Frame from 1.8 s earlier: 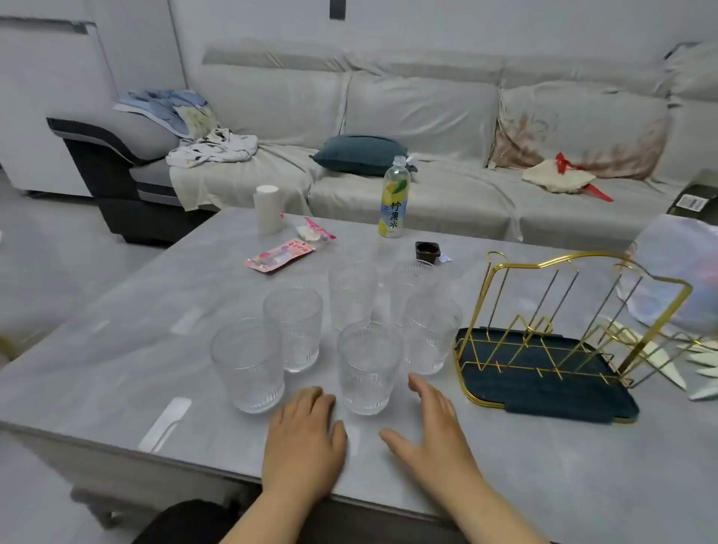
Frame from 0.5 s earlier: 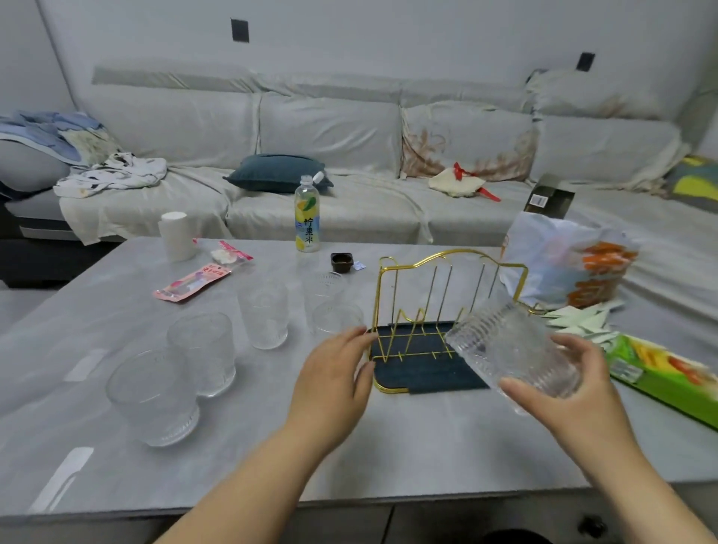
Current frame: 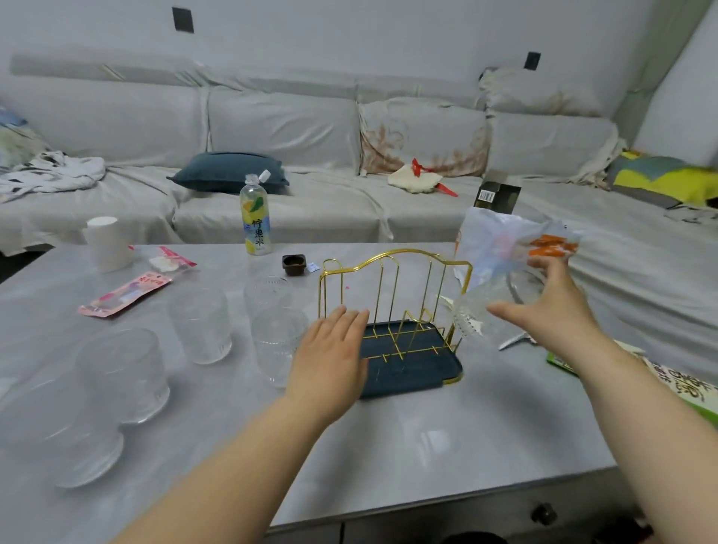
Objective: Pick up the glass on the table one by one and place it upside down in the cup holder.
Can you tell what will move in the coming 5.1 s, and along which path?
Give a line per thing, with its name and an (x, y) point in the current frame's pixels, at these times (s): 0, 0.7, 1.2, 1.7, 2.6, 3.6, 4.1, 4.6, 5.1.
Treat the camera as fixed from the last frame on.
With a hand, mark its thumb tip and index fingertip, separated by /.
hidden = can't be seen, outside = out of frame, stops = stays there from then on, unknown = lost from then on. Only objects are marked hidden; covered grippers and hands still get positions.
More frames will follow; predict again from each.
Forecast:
clear ribbed glass: (499, 305) (468, 330) stops
clear ribbed glass: (279, 345) (279, 345) (279, 345) (278, 347) (280, 376) (420, 317) (414, 340) stops
left hand: (366, 346)/(364, 296) (363, 351)/(362, 296) (240, 443)/(239, 408) (217, 442)/(211, 426) (218, 435)/(210, 417) (363, 349)/(363, 300) (371, 357)/(363, 302) (353, 370)/(346, 318) (198, 463)/(205, 452)
right hand: (482, 305)/(520, 257) (441, 313)/(462, 278) (359, 367)/(356, 347) (251, 383)/(301, 338) (252, 422)/(296, 349) (411, 317)/(423, 260) (387, 325)/(392, 286) (398, 307)/(397, 280) (295, 368)/(282, 362)

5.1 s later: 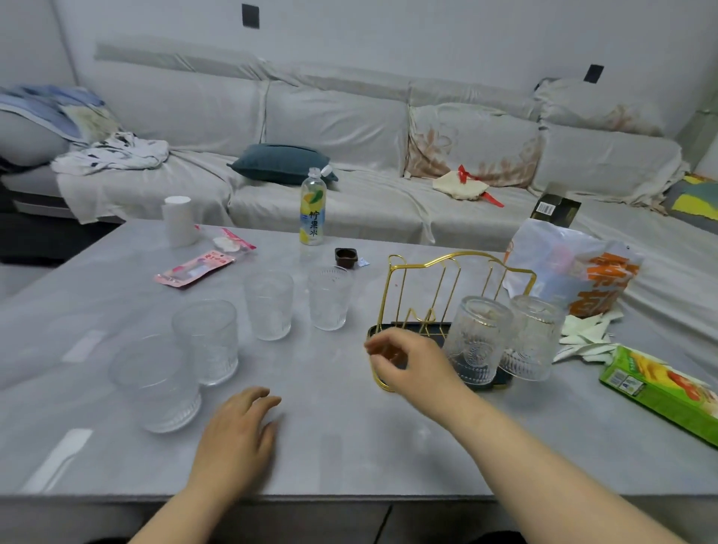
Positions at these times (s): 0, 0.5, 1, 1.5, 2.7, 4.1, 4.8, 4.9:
clear ribbed glass: (329, 297) (329, 297) (329, 292) (323, 308) (427, 304) (413, 335) stops
left hand: (272, 428)/(273, 420) (253, 427)/(251, 426) (251, 427)/(250, 419) (251, 438)/(249, 425) (374, 391)/(384, 361) (269, 404)/(269, 383) (246, 411)/(248, 408) (246, 411)/(248, 405)
right hand: (370, 352)/(357, 345) (308, 343)/(340, 309) (305, 311)/(353, 292) (300, 329)/(343, 305) (419, 304)/(430, 249) (363, 320)/(354, 307) (255, 335)/(299, 294) (250, 331)/(297, 290)

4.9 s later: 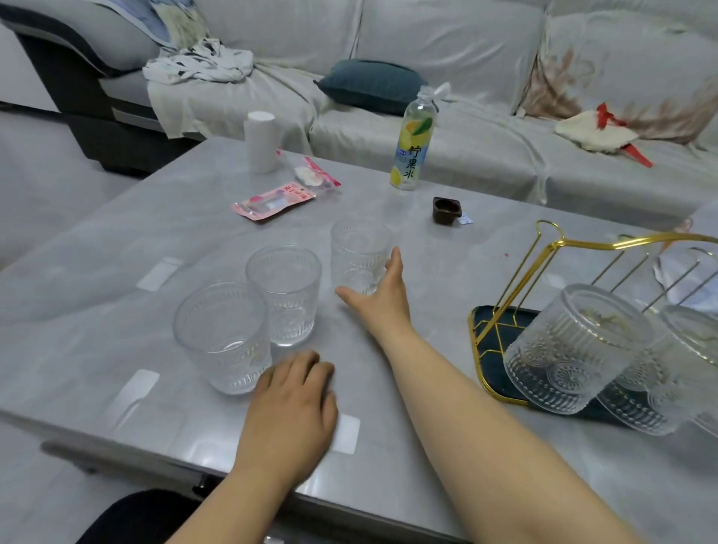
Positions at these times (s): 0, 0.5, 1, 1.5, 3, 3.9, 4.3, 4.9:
clear ribbed glass: (360, 257) (370, 260) (574, 185) outside hidden (692, 280) stops
clear ribbed glass: (285, 294) (285, 294) (285, 294) (285, 294) (285, 294) (287, 293) (296, 296) (523, 193)
left hand: (326, 393)/(327, 381) (326, 393)/(326, 384) (338, 390)/(332, 368) (536, 264)/(548, 223) (454, 366)/(456, 309) (317, 422)/(311, 407) (318, 425)/(311, 411) (346, 399)/(344, 358)
right hand: (334, 289)/(393, 247) (341, 285)/(384, 262) (530, 244)/(615, 179) outside outside/(717, 205) (277, 328)/(308, 276) (278, 323)/(315, 276) (507, 216)/(557, 159)

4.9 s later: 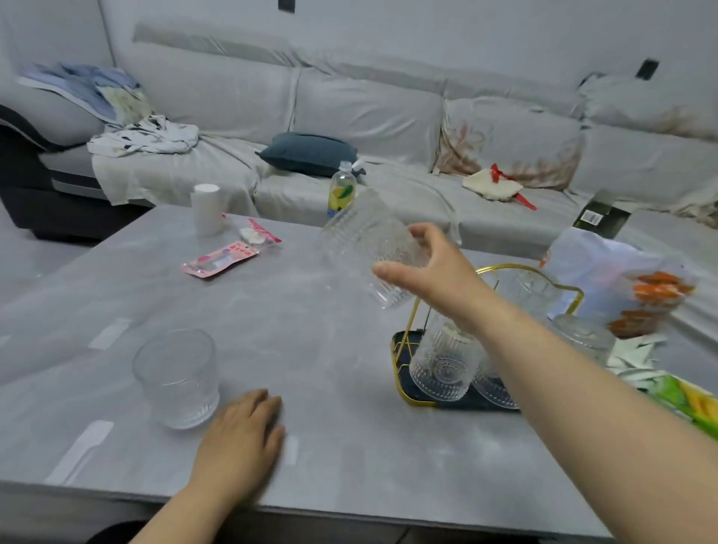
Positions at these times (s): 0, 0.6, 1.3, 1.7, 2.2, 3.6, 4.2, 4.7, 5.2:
clear ribbed glass: (376, 249) (540, 221) (489, 283) (486, 288) stops
clear ribbed glass: (178, 378) (178, 378) (178, 378) (178, 378) (178, 378) (194, 373) (299, 314) (471, 210) (433, 256)
left hand: (286, 417)/(284, 385) (347, 382)/(331, 370) (346, 381)/(329, 370) (342, 387)/(329, 369) (327, 390)/(328, 378) (151, 417)/(138, 391) (207, 412)/(196, 385) (319, 391)/(310, 371) (316, 392)/(310, 369)
right hand: (368, 263)/(399, 226) (531, 210)/(566, 181) (466, 265)/(476, 250) (476, 261)/(478, 266) (491, 251)/(490, 239) (157, 419)/(208, 358) (289, 353)/(319, 295) (463, 209)/(500, 159) (425, 253)/(438, 213)

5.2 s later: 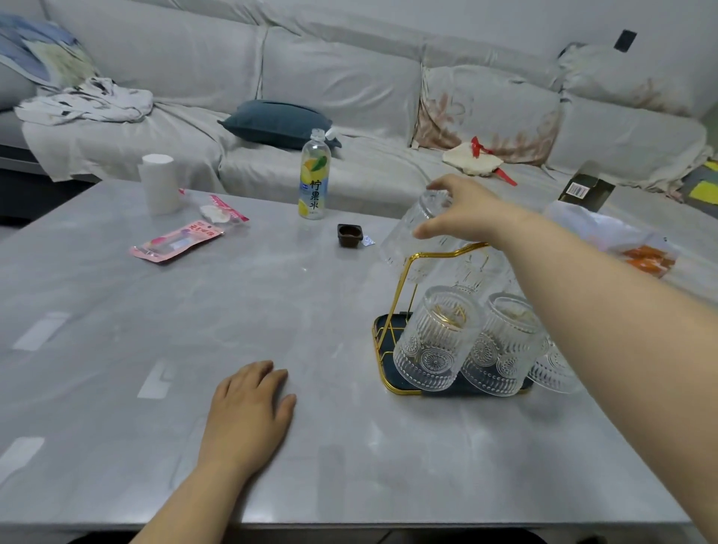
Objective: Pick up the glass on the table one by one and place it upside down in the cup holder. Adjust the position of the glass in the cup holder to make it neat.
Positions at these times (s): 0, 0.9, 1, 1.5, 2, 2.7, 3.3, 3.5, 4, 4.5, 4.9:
clear ribbed glass: (555, 365) (555, 365) (555, 365) (555, 365) (555, 365) (555, 365) (555, 365) (555, 365) (555, 365) (555, 365) (562, 342)
clear ribbed glass: (417, 233) (410, 260) stops
left hand: (290, 388)/(283, 362) (288, 391)/(281, 367) (289, 390)/(280, 371) (329, 346)/(329, 325) (404, 266)/(432, 244) (399, 269)/(430, 246) (394, 274)/(431, 244) (393, 276)/(431, 244) (393, 276)/(432, 242) (466, 258)/(474, 234) (468, 261)/(475, 238)
right hand: (410, 230)/(423, 184) (441, 220)/(435, 209) (464, 242)/(456, 226) (437, 340)/(446, 270) (429, 338)/(439, 271) (473, 338)/(476, 259) (509, 344)/(508, 282) (510, 357)/(515, 287) (506, 352)/(509, 286) (581, 335)/(587, 277) (553, 334)/(572, 278)

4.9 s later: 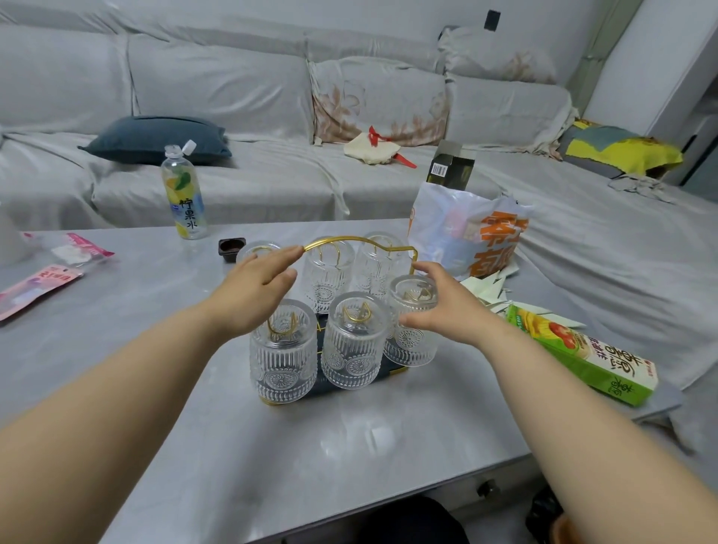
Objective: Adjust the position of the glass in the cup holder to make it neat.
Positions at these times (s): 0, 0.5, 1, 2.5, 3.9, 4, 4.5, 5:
clear ribbed glass: (380, 264) (380, 264) (380, 264) (366, 253) (345, 245) stops
clear ribbed glass: (326, 275) (326, 275) (326, 275) (326, 275) (319, 266) (319, 265) (312, 257) (302, 248)
left hand: (292, 265)/(303, 240) (294, 267)/(304, 238) (292, 266)/(301, 240) (296, 261)/(314, 231) (272, 263)/(292, 246) (269, 263)/(291, 248) (268, 265)/(295, 245) (256, 248)/(274, 233)
right hand: (394, 316)/(409, 259) (397, 322)/(414, 266) (414, 298)/(420, 255) (356, 246)/(367, 228) (319, 275)/(311, 241) (322, 274)/(311, 241) (318, 262)/(307, 231) (304, 224)/(304, 210)

